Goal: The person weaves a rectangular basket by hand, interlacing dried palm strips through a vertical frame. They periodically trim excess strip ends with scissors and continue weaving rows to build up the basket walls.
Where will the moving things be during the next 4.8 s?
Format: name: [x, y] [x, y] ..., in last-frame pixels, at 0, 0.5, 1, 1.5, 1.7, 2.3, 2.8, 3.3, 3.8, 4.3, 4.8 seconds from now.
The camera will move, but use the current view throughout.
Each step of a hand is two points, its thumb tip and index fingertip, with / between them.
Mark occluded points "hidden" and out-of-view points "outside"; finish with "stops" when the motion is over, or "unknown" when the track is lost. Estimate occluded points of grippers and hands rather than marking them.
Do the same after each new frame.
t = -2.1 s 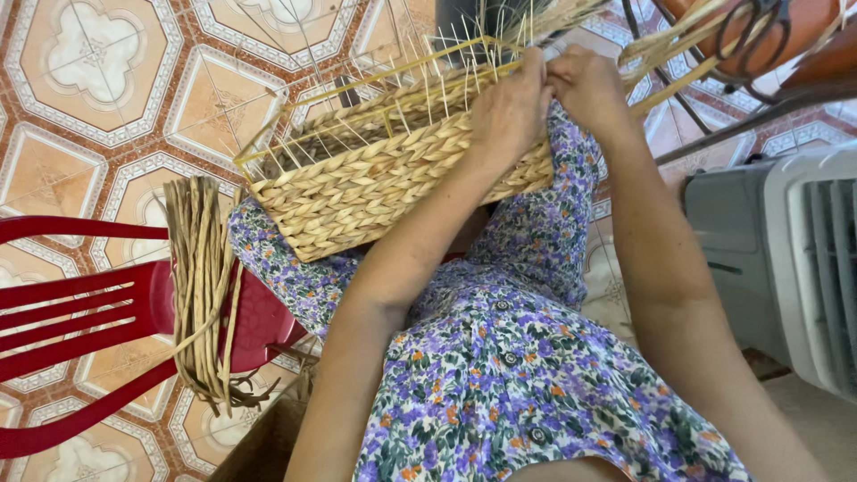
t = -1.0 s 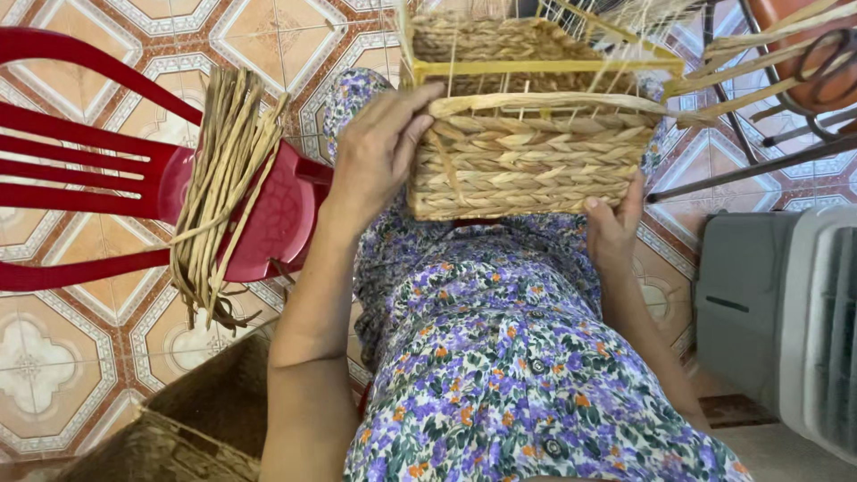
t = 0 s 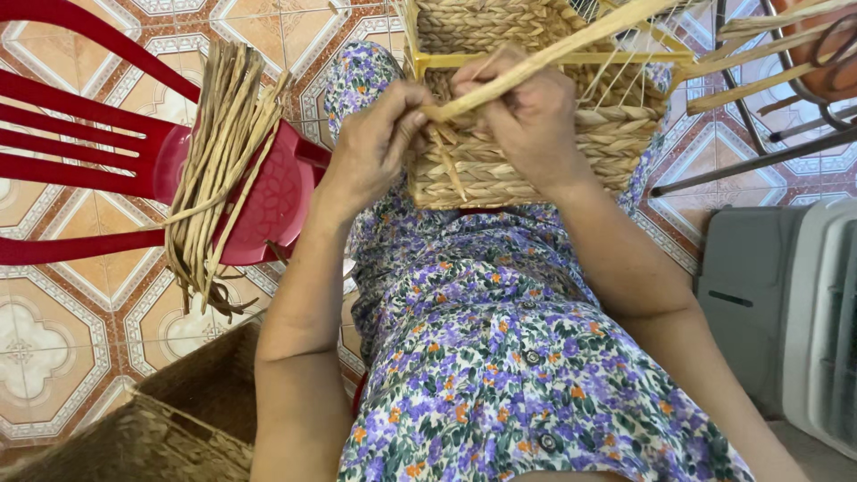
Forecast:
bundle of dried palm strips: [221, 174] [221, 174] [221, 174] [221, 174] [221, 174] [221, 174] [221, 174] [221, 174] [221, 174] [212, 162] [213, 158]
shorter dried palm strip: [549, 56] [525, 115] [589, 133] [620, 141] [602, 151] [494, 125] [491, 120] [502, 127] [509, 132] [510, 130] [514, 126]
left hand: [428, 110]/[430, 102] [453, 101]/[466, 95] [450, 88]/[463, 93] [469, 101]/[469, 95] [462, 103]/[461, 100] [483, 86]/[479, 84] [430, 99]/[416, 84] [434, 106]/[421, 114] [274, 136]/[277, 133] [251, 166]/[248, 169] [210, 148]/[206, 145]
right hand: [472, 91]/[470, 83] [532, 129]/[546, 97] [476, 158]/[473, 148] [509, 103]/[503, 77] [471, 124]/[475, 118] [511, 118]/[535, 123] [518, 111]/[534, 115] [527, 117]/[540, 128] [540, 121]/[547, 122] stops

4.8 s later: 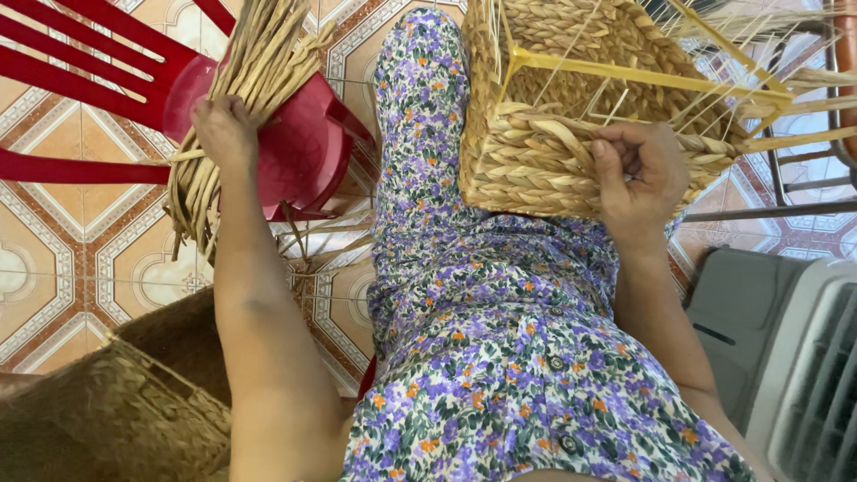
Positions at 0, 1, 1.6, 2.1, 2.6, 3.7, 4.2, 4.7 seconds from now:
woven rectangular basket with yellow frame: [600, 110] [604, 109] [640, 109] [640, 109] [627, 120] [607, 127] stops
bundle of dried palm strips: [238, 114] [245, 115] [269, 133] stops
shorter dried palm strip: [568, 139] [570, 145] [631, 185] [631, 185] [631, 185] [687, 170] [577, 166] hidden
long dried palm strip: hidden hidden [566, 84] [788, 234] hidden [593, 118] [712, 188] [723, 150]
left hand: [237, 103]/[233, 100] [248, 83]/[243, 81] [424, 85]/[434, 67] [577, 236]/[603, 215] [495, 132]/[507, 111] [542, 141]/[539, 133] [552, 126]/[554, 113] [555, 121]/[554, 111]
right hand: [600, 139]/[607, 138] [601, 146]/[609, 145] [685, 182]/[707, 117] outside unknown

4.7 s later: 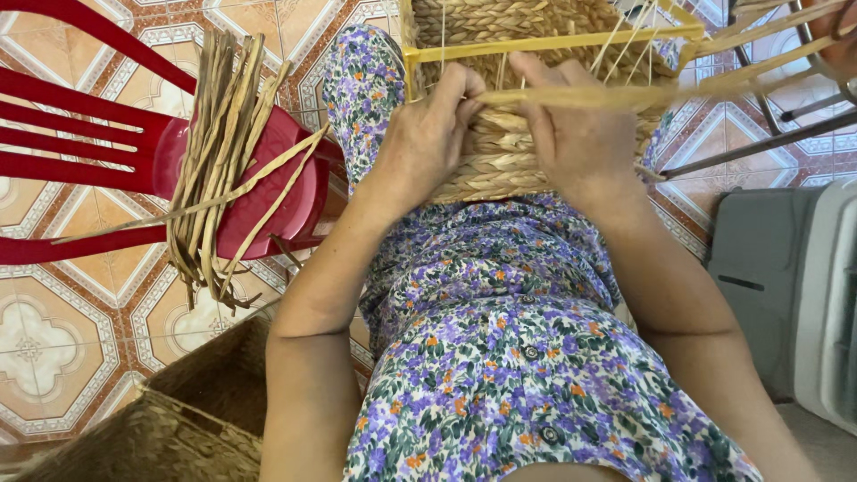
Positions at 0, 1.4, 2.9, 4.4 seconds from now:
shorter dried palm strip: hidden [510, 134] [560, 168] [544, 127]
long dried palm strip: [643, 94] [629, 106] [556, 106] [549, 183]
left hand: [476, 101]/[470, 91] [482, 96]/[480, 77] [515, 90]/[527, 71] [525, 146]/[519, 135]
right hand: [523, 103]/[516, 70] [501, 142]/[514, 123] [565, 108]/[596, 109] [574, 112]/[565, 108]

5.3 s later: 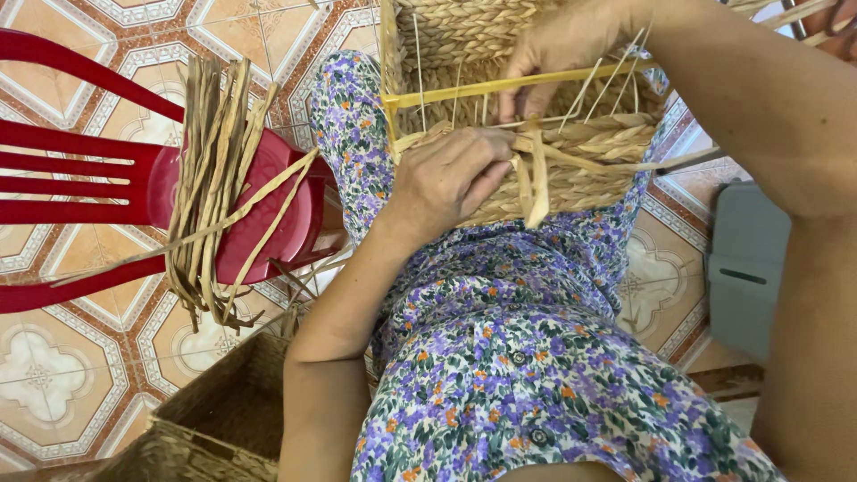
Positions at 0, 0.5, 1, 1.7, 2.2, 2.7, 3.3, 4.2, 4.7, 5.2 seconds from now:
shorter dried palm strip: [583, 162] [594, 166] [578, 156] [585, 142] [601, 156] [581, 166] [543, 153] [571, 142] [568, 130] [582, 144]
long dried palm strip: [538, 181] [529, 150] [539, 70] [552, 112] [607, 108] [565, 100] [549, 94] [579, 177] [675, 109] [701, 126]
left hand: [507, 166]/[501, 154] [491, 179]/[483, 169] [504, 145]/[500, 121] [518, 127]/[533, 108] [579, 125]/[586, 97] [532, 137]/[529, 127] [509, 147]/[518, 106] [482, 132]/[498, 67] [543, 126]/[530, 113] [542, 115]/[539, 105]
right hand: [525, 121]/[507, 124] [470, 57]/[476, 50] [501, 113]/[501, 110] [576, 90]/[558, 99] [555, 65]/[514, 53] unknown

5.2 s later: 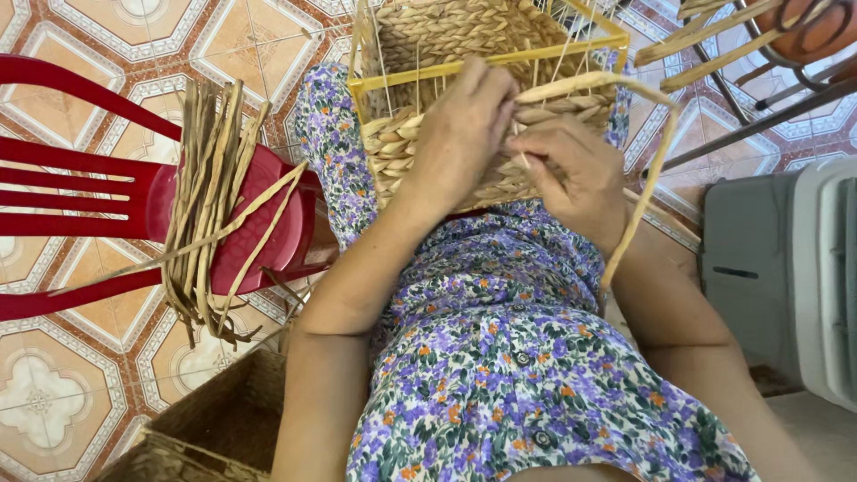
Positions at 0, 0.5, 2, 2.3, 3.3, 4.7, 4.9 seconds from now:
shorter dried palm strip: [551, 126] [565, 139] [574, 126] [562, 126] [602, 134] [604, 131] [593, 137]
long dried palm strip: [663, 102] [581, 101] [587, 95] [610, 98] [602, 101] [657, 103] [633, 46]
left hand: [511, 101]/[507, 90] [524, 97]/[527, 85] [524, 85]/[520, 72] [544, 100]/[551, 82] [567, 97]/[561, 84] [572, 102]/[577, 82] [576, 87]/[575, 80]
right hand: [521, 134]/[519, 122] [595, 107]/[613, 97] [607, 104]/[636, 99] [582, 149]/[598, 133] [624, 110]/[630, 77] [597, 90]/[591, 85] [620, 107]/[612, 104]

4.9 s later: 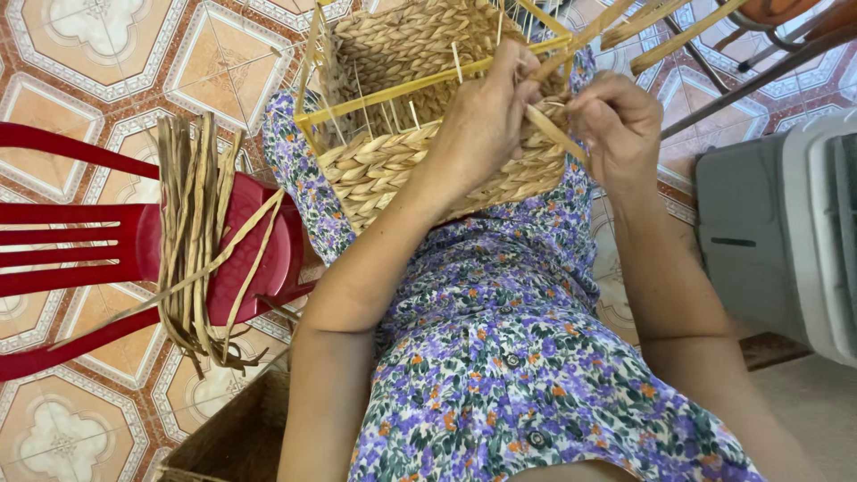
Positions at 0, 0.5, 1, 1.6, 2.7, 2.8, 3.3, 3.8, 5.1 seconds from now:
woven rectangular basket with yellow frame: [439, 112] [441, 114] [439, 116] [441, 114] [446, 116] [445, 112] [443, 110] [441, 115] [449, 129]
shorter dried palm strip: [556, 134] [577, 139] [578, 140] [609, 116] [584, 127] [600, 123] [626, 116] [514, 146] [580, 152]
long dried palm strip: [583, 37] [599, 86] [603, 74] [612, 67] [586, 44] [594, 55] [615, 63] [687, 118] hidden
left hand: [532, 85]/[530, 78] [559, 86]/[562, 77] [557, 98]/[548, 63] [571, 121]/[566, 104] [564, 86]/[554, 78] [557, 73]/[556, 61] [560, 94]/[569, 66] [543, 129]/[550, 106] unknown
right hand: [578, 101]/[570, 98] [619, 91]/[640, 78] [608, 102]/[615, 98] [652, 57]/[651, 41] [606, 44]/[617, 21] [622, 46]/[624, 25] [685, 30]/[671, 22] [821, 112]/[795, 106] [589, 107]/[600, 107]

